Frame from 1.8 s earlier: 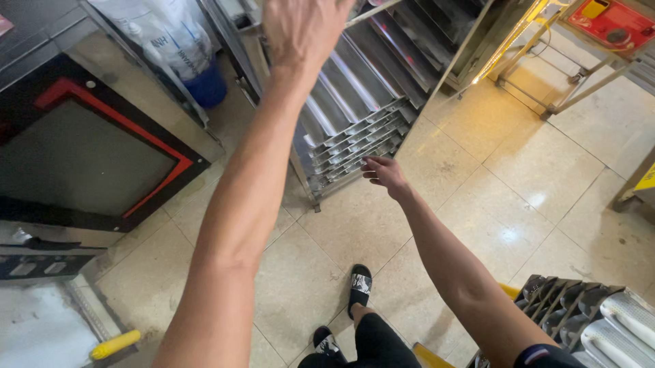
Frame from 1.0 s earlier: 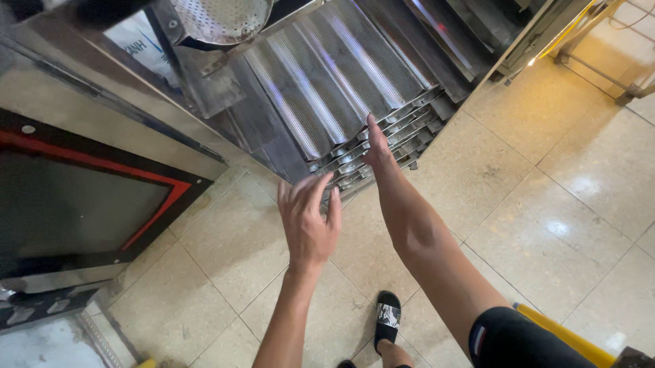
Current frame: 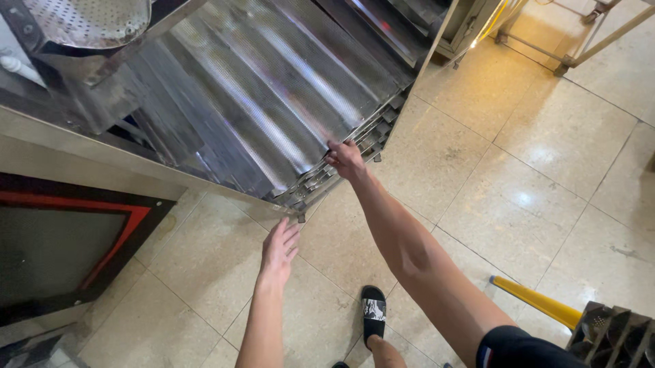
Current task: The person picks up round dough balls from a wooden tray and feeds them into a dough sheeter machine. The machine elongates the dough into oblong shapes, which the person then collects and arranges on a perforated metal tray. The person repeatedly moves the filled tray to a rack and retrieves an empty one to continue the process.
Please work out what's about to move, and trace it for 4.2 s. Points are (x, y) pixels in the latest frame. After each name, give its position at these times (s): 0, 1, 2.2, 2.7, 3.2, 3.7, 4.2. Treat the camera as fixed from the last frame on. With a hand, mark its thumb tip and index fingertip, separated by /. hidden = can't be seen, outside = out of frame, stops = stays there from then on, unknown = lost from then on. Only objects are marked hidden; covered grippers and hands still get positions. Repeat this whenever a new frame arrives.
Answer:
perforated metal baguette tray: (281, 87) (477, 314) outside outside outside outside hidden
left hand: (282, 222)/(288, 219) (338, 253)/(334, 252) outside outside outside unknown
right hand: (328, 138)/(334, 135) outside outside outside outside unknown

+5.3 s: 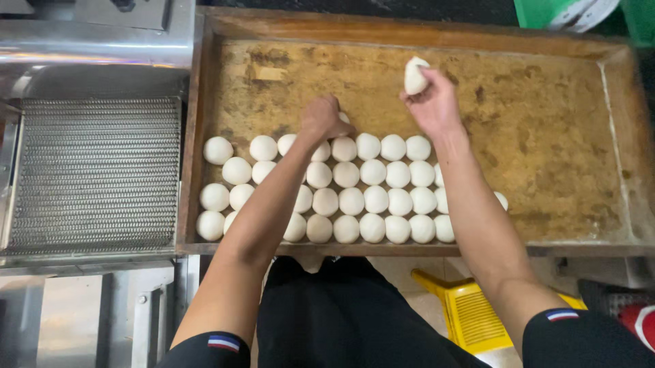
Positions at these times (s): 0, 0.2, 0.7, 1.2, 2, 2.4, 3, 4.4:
round dough ball: (416, 76) (382, 83) (87, 10) (45, 22) hidden hidden hidden hidden
round dough ball: (342, 119) (285, 112) (83, 88) (69, 53) outside (30, 14) hidden hidden
round dough ball: (368, 146) (351, 129) (80, 56) (41, 14) hidden hidden hidden hidden
round dough ball: hidden hidden hidden hidden hidden hidden (466, 180) (424, 83)
left hand: (350, 132)/(333, 116) (353, 138)/(349, 118) (72, 52)/(92, 48) (38, 34)/(71, 24) (42, 56)/(72, 39) (131, 46)/(161, 36) (464, 174)/(461, 159) (394, 127)/(388, 108)
right hand: (424, 71)/(416, 63) (380, 67)/(376, 70) (90, 22)/outside (56, 27)/(56, 3) (37, 5)/outside outside (493, 185)/(499, 175) (440, 77)/(427, 74)

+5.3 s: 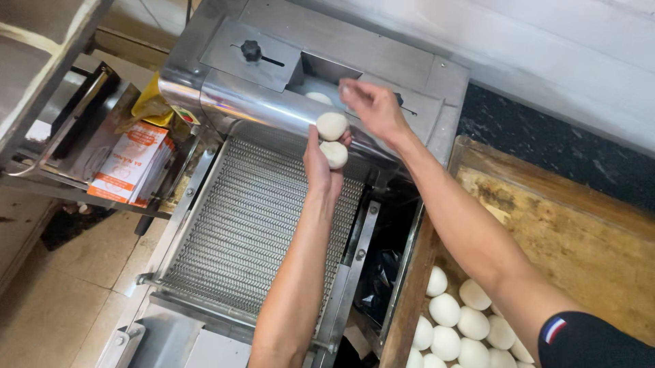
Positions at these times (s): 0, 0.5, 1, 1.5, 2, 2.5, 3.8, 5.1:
round dough ball: (334, 154) (343, 145) (315, 90) hidden hidden hidden hidden hidden
round dough ball: (332, 126) (321, 99) hidden hidden hidden hidden hidden hidden
left hand: (310, 126)/(333, 121) (301, 131)/(334, 118) (294, 148)/(310, 132) (243, 275)/(263, 253) outside outside outside outside
right hand: (342, 92)/(339, 81) (332, 70)/(328, 58) (317, 81)/(321, 65) (399, 199)/(390, 184) outside outside outside outside

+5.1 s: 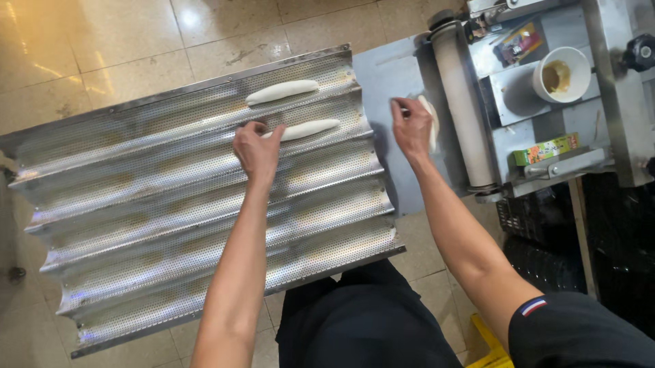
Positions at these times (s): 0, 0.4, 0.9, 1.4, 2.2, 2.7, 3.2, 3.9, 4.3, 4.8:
oblong dough piece: hidden (428, 111) (344, 159) (322, 164) stops
oblong dough piece: hidden hidden (438, 127) (438, 127) (412, 142) (335, 207) (339, 203) stops
oblong dough piece: hidden (426, 124) (426, 124) (426, 124) (426, 124) (426, 124) (422, 116) (372, 214) (351, 241) (351, 240)
left hand: (284, 127)/(267, 128) (337, 120)/(333, 119) (326, 149)/(328, 151) (301, 164)/(286, 169) (384, 141)/(385, 138) (321, 205)/(315, 201) (339, 175)/(333, 172) (355, 212)/(351, 202) (334, 242)/(317, 234) (353, 172)/(352, 167)
right hand: (393, 102)/(395, 98) (430, 122)/(437, 113) (352, 156)/(341, 153) (376, 140)/(375, 135) (423, 154)/(412, 133) (353, 213)/(348, 196) (417, 124)/(427, 126) (389, 220)/(376, 199) (382, 233)/(378, 221) (405, 126)/(415, 118)

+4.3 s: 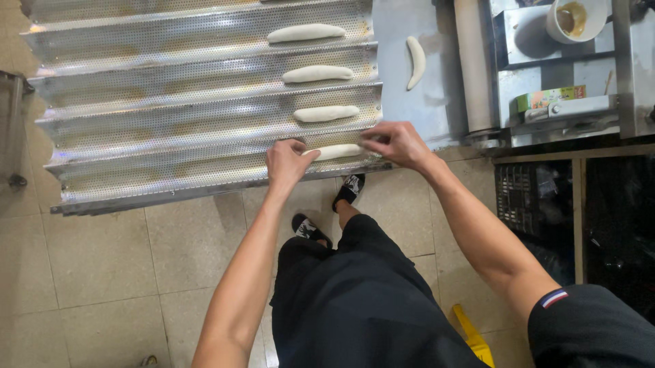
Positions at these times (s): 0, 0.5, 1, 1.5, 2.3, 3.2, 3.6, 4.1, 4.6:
oblong dough piece: (417, 62) (416, 57) outside outside outside hidden hidden hidden hidden
left hand: (317, 152)/(302, 145) (346, 74)/(346, 75) outside/(318, 3) outside/(180, 6) (621, 122)/(613, 119) outside outside outside outside
right hand: (365, 142)/(364, 133) (409, 72)/(421, 66) (344, 10)/outside (217, 7)/outside (639, 124)/(644, 111) outside outside outside outside

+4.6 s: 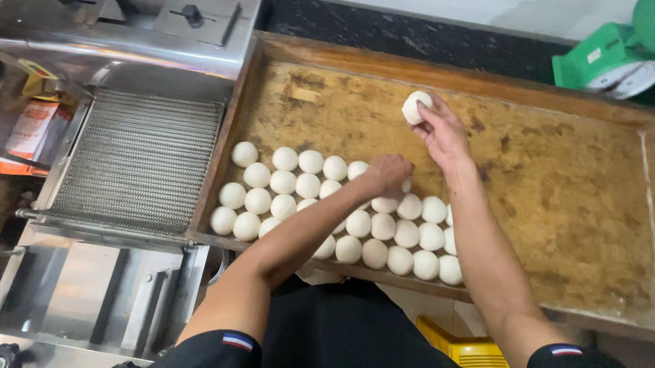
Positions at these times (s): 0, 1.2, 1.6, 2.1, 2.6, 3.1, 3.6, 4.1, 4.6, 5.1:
round dough ball: (417, 106) (128, 28) hidden hidden hidden hidden hidden hidden hidden hidden
round dough ball: hidden (165, 64) (165, 68) (132, 20) hidden hidden hidden hidden hidden hidden
round dough ball: (404, 185) (132, 23) (121, 21) hidden hidden hidden hidden hidden hidden hidden
round dough ball: (286, 158) (286, 158) (286, 158) (286, 158) (286, 158) (292, 163) (310, 105) (180, 29) (129, 25) hidden
round dough ball: (245, 154) (245, 154) (245, 154) (245, 154) (245, 154) (247, 144) (201, 122) (153, 99) (156, 79) (170, 73)
round dough ball: (257, 175) (257, 175) (257, 175) (257, 175) (257, 175) (257, 175) (269, 177) (155, 68) (145, 50) (133, 25)
left hand: (399, 193)/(403, 176) (125, 40)/(156, 37) (128, 63)/(159, 48) (129, 57)/(162, 52) (267, 127)/(271, 114) (249, 154)/(247, 126) (269, 186)/(266, 167) (155, 71)/(153, 57) (122, 57)/(152, 51) (132, 62)/(162, 52)
right hand: (424, 105)/(421, 94) (138, 31)/(143, 17) (124, 3)/outside (122, 4)/outside (269, 71)/(270, 63) (302, 175)/(278, 155) (318, 102)/(310, 87) (178, 28)/(181, 13) (134, 6)/(139, 0) outside

